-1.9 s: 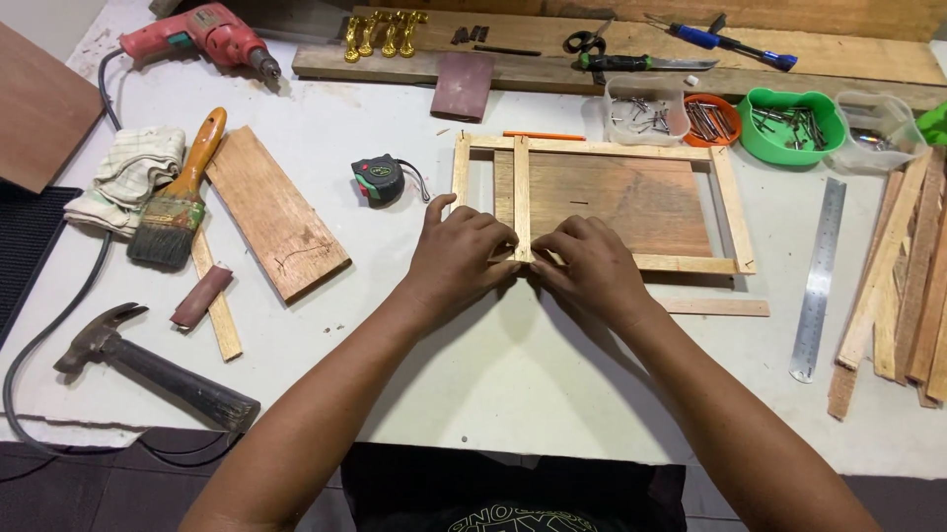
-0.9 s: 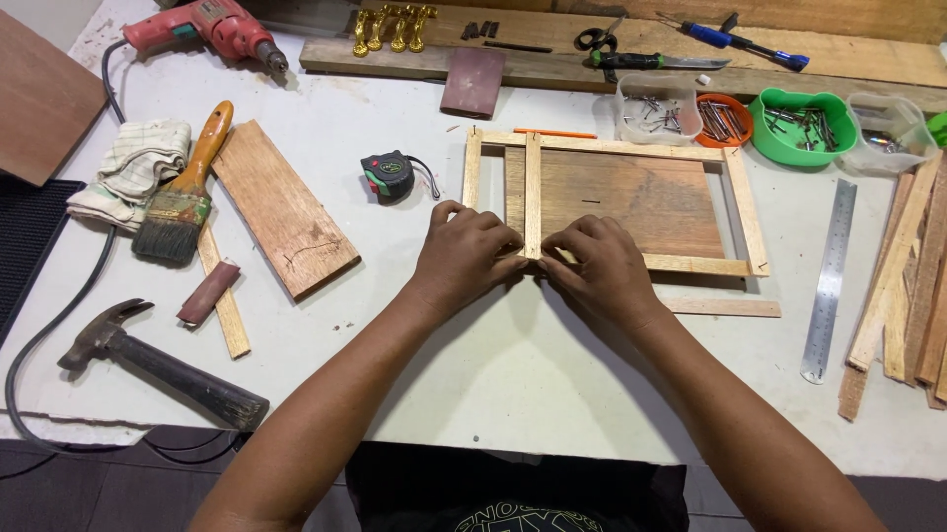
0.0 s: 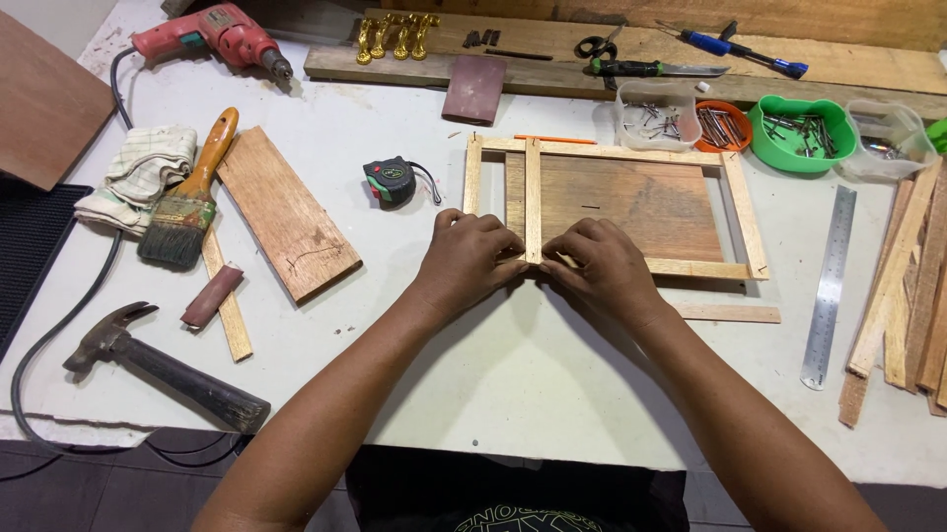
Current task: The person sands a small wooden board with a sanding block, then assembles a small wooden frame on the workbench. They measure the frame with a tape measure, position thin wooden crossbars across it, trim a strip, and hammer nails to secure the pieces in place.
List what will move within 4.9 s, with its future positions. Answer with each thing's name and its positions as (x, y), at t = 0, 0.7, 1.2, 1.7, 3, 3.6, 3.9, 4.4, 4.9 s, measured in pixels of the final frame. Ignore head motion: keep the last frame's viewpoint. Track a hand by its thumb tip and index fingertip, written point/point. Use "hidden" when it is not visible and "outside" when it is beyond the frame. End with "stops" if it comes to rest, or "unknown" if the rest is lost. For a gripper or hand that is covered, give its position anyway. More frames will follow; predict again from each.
small metal nail: hidden hidden hidden hidden hidden hidden (661, 102) (606, 155) (555, 222)
left hand: (526, 269)/(514, 255) (530, 264)/(516, 244) (632, 191)/(626, 180) (645, 91)/(635, 96) (626, 89)/(622, 94) (637, 102)/(628, 99) (654, 108)/(645, 104) (603, 156)/(587, 159) (542, 257)/(541, 218)
right hand: (541, 268)/(552, 255) (546, 265)/(555, 248) (651, 198)/(657, 182) (671, 110)/(671, 98) (656, 112)/(662, 102) (660, 133)/(656, 126) (662, 116)/(675, 112) (613, 166)/(616, 148) (561, 225)/(564, 217)

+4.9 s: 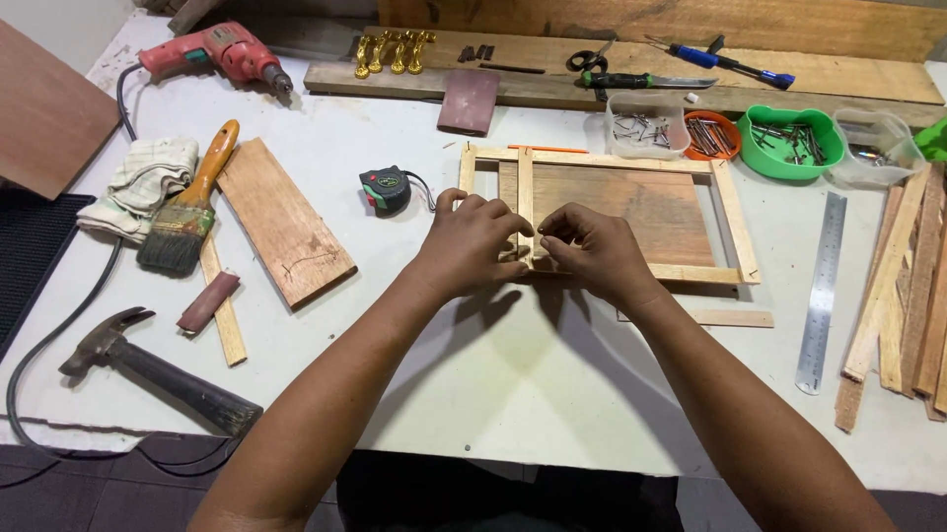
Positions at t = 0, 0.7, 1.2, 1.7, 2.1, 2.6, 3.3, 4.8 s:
claw hammer with black handle: (152, 374) (152, 374) (152, 374) (152, 374) (152, 374) (152, 374) (152, 374) (187, 344)
small metal nail: (537, 239) (524, 250) (525, 252) (521, 254) (523, 255) (521, 255) hidden (517, 263)
left hand: (525, 274)/(524, 235) (520, 268)/(512, 251) (517, 275)/(510, 254) (517, 273)/(509, 251) (513, 275)/(508, 252) (512, 277)/(507, 254) (485, 252)/(480, 225) (48, 350)/(27, 320)
right hand: (543, 242)/(546, 235) (532, 250)/(533, 245) (530, 255)/(534, 250) (526, 259)/(531, 248) (526, 261)/(535, 255) (525, 261)/(533, 256) (492, 231)/(499, 218) (136, 379)/(92, 321)

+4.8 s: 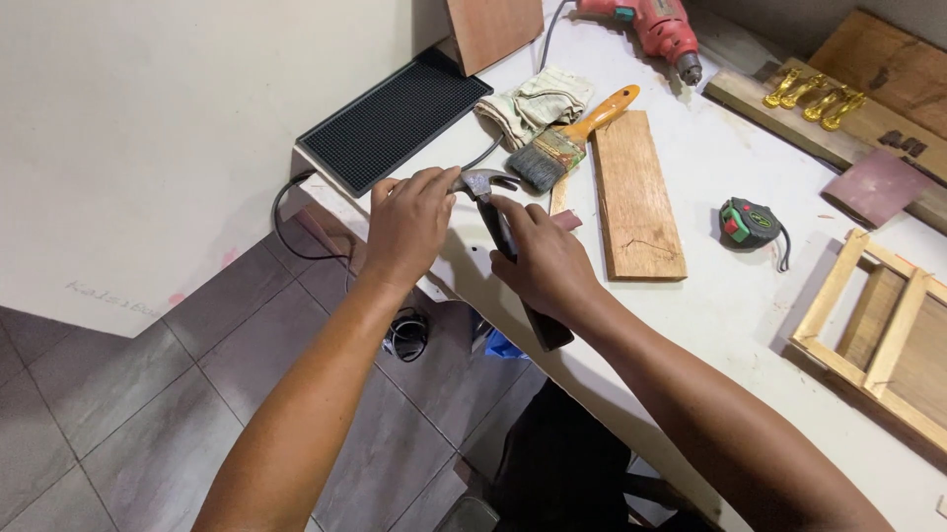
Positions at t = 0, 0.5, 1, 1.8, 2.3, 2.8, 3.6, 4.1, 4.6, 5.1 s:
claw hammer with black handle: (511, 250) (726, 285) outside outside outside outside outside (887, 349) (612, 266) (494, 262)
left hand: (453, 199)/(455, 169) (689, 216)/(702, 186) (882, 382)/outside (843, 402)/(860, 351) (841, 402)/(861, 356) (841, 402)/(857, 355) (846, 401)/(868, 353) (849, 286)/(864, 250) (571, 214)/(563, 182) (446, 216)/(440, 193)
right hand: (496, 260)/(497, 198) (714, 263)/(723, 226) outside outside outside outside outside (862, 330)/(901, 299) (592, 251)/(606, 224) (469, 245)/(489, 229)

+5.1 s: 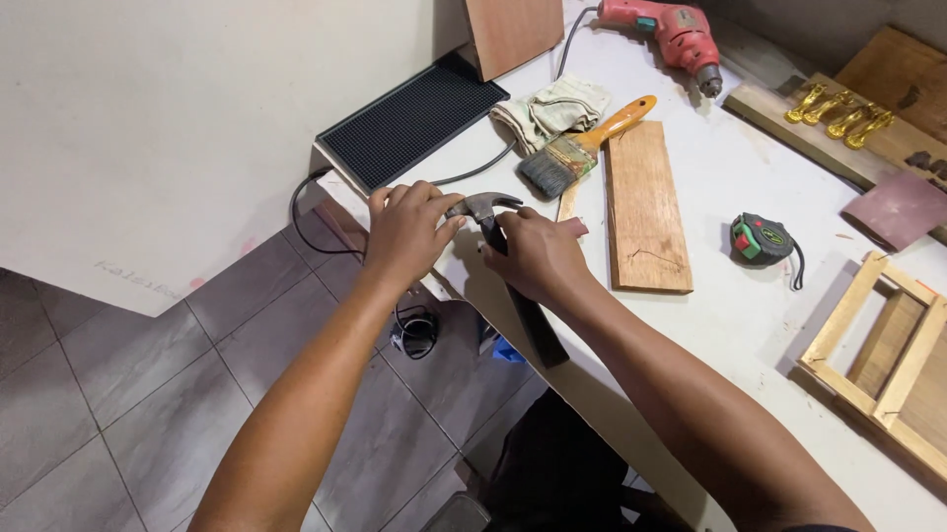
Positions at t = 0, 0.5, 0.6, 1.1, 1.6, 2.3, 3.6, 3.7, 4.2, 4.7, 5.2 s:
rectangular wooden frame: (900, 369) (900, 369) (900, 369) (900, 369) (900, 369) (900, 369) outside outside outside stops
left hand: (464, 222)/(459, 198) (478, 221)/(476, 190) (514, 217)/(513, 192) (808, 303)/(822, 285) outside (917, 370)/(898, 340) (891, 357)/(875, 326) (892, 357)/(875, 326) (905, 363)/(883, 330) outside outside
right hand: (485, 251)/(505, 237) (489, 248)/(503, 222) (516, 246)/(528, 226) (797, 327)/(819, 297) outside outside (894, 442)/(899, 428) (891, 440)/(900, 428) (904, 449)/(908, 437) outside outside

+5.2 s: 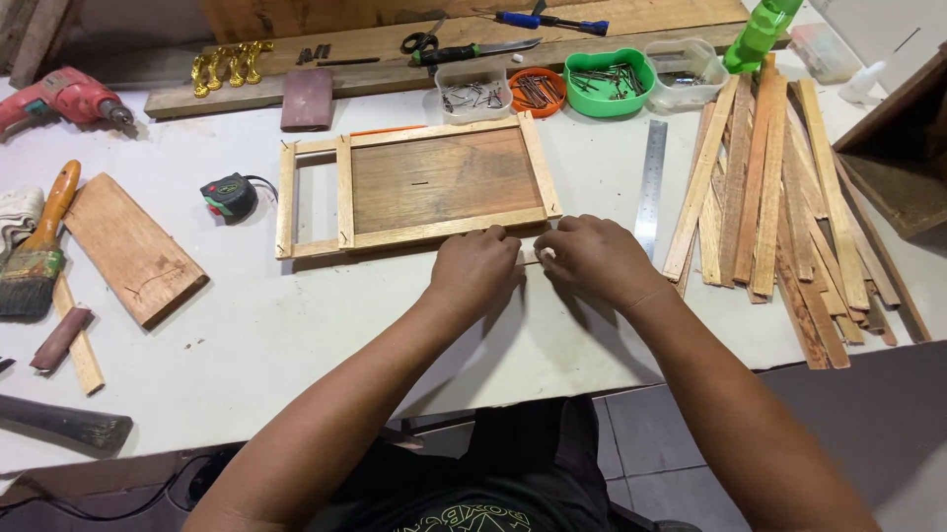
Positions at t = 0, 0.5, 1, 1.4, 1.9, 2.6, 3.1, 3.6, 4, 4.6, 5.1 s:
short thin wooden strip: (533, 254) (528, 270) (444, 209) (378, 168) (329, 156) (348, 120) (360, 127) (380, 190) (390, 200) (387, 202) (400, 198)
left hand: (515, 271)/(503, 259) (516, 278)/(505, 263) (448, 206)/(427, 154) (377, 155)/(391, 138) (343, 143)/(354, 126) (364, 97)/(366, 74) (365, 101)/(377, 95) (387, 177)/(383, 147) (396, 195)/(390, 180) (394, 206)/(385, 190) (405, 207)/(392, 190)
right hand: (544, 262)/(544, 254) (550, 273)/(550, 260) (467, 217)/(479, 219) (402, 174)/(403, 179) (368, 159)/(363, 163) (383, 131)/(380, 128) (397, 132)/(395, 134) (397, 184)/(395, 165) (401, 196)/(402, 172) (402, 197)/(413, 180) (413, 193)/(422, 175)

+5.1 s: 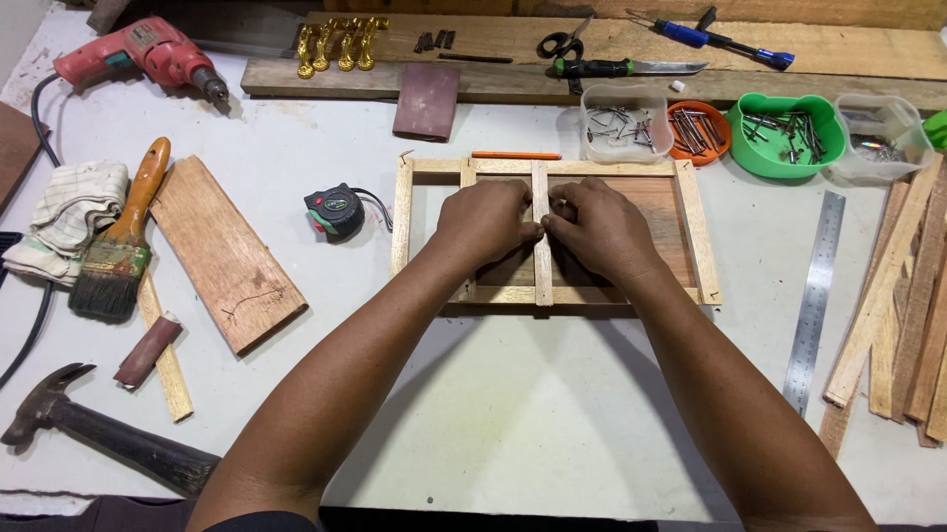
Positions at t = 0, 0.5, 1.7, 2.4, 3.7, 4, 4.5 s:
left hand: (537, 237)/(521, 212) (540, 237)/(523, 209) (539, 237)/(522, 205) (539, 236)/(521, 203) (417, 274)/(413, 261) (367, 278)/(365, 266) (299, 212)/(288, 194)
right hand: (547, 221)/(557, 198) (546, 220)/(556, 197) (547, 220)/(556, 198) (547, 221)/(555, 198) (425, 281)/(425, 253) (382, 289)/(379, 260) (326, 214)/(326, 189)

